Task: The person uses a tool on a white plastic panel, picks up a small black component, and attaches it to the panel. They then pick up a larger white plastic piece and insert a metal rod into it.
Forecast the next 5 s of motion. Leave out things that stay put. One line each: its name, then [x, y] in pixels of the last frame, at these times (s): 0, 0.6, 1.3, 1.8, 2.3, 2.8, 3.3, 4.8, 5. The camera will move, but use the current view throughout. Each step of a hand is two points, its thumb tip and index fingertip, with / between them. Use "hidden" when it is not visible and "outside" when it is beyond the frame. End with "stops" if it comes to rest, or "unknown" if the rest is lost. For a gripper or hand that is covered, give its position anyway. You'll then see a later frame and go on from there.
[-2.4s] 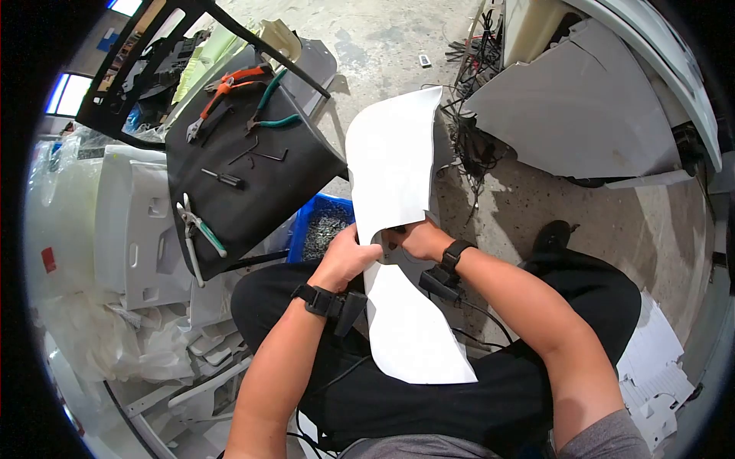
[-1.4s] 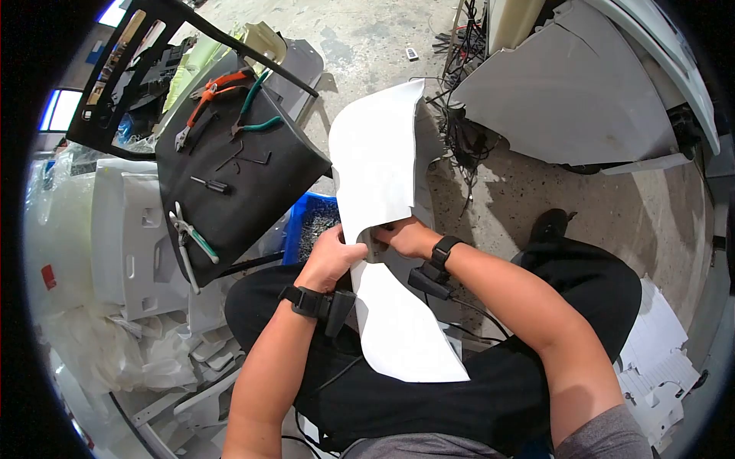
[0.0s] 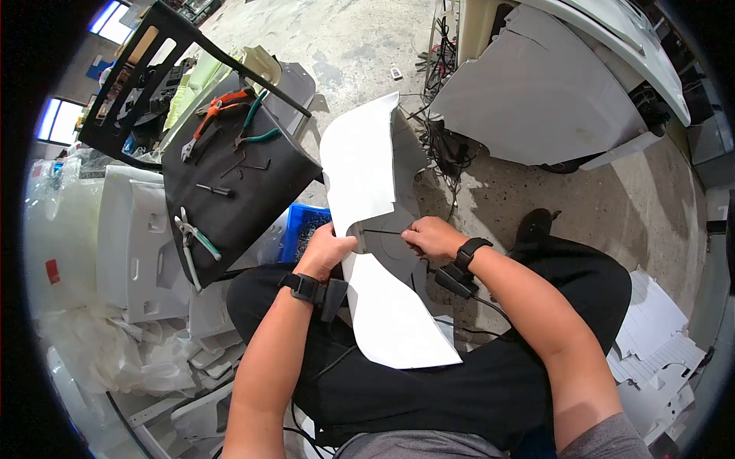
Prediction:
right hand: [405, 233]/[415, 248] [402, 226]/[418, 231] [399, 224]/[396, 238] [397, 232]/[400, 247] [401, 234]/[400, 240] [405, 235]/[409, 244] [405, 212]/[405, 212] stops

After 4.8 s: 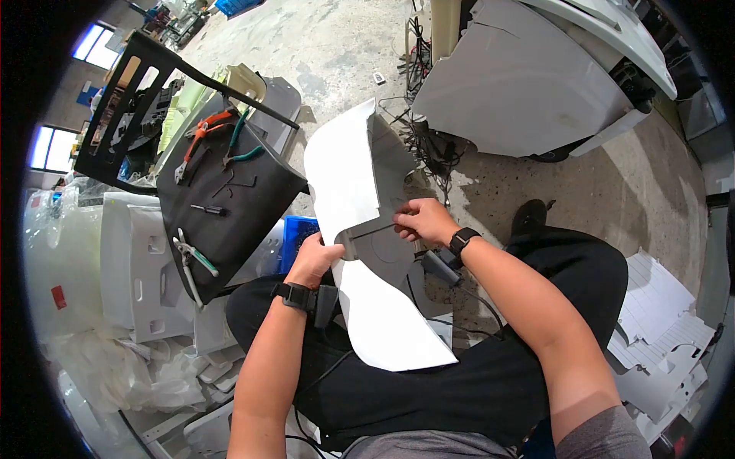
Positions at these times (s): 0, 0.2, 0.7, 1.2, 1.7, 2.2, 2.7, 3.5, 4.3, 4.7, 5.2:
right hand: [395, 217]/[395, 219] [395, 214]/[393, 217] [397, 225]/[395, 226] [397, 220]/[395, 221] [360, 228]/[361, 226] [349, 236]/[348, 235] [352, 236]/[350, 233] [349, 236]/[348, 233] [357, 231]/[356, 228] [391, 209]/[388, 213] [386, 206]/[381, 213]

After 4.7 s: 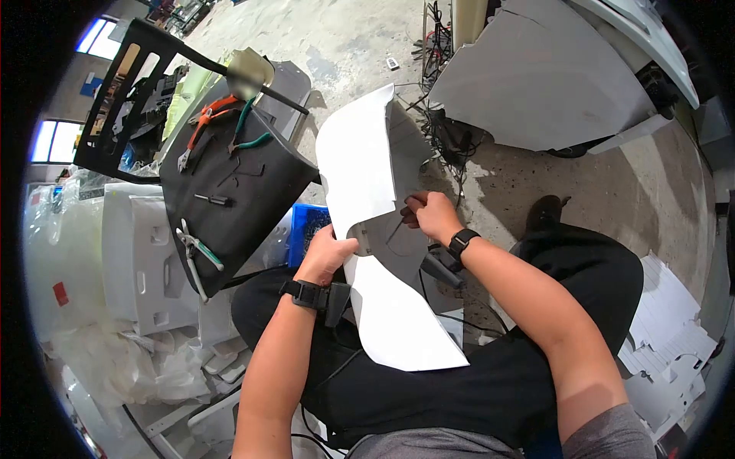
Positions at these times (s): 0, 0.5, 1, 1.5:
long black hex key: [396, 229] [383, 221] stops

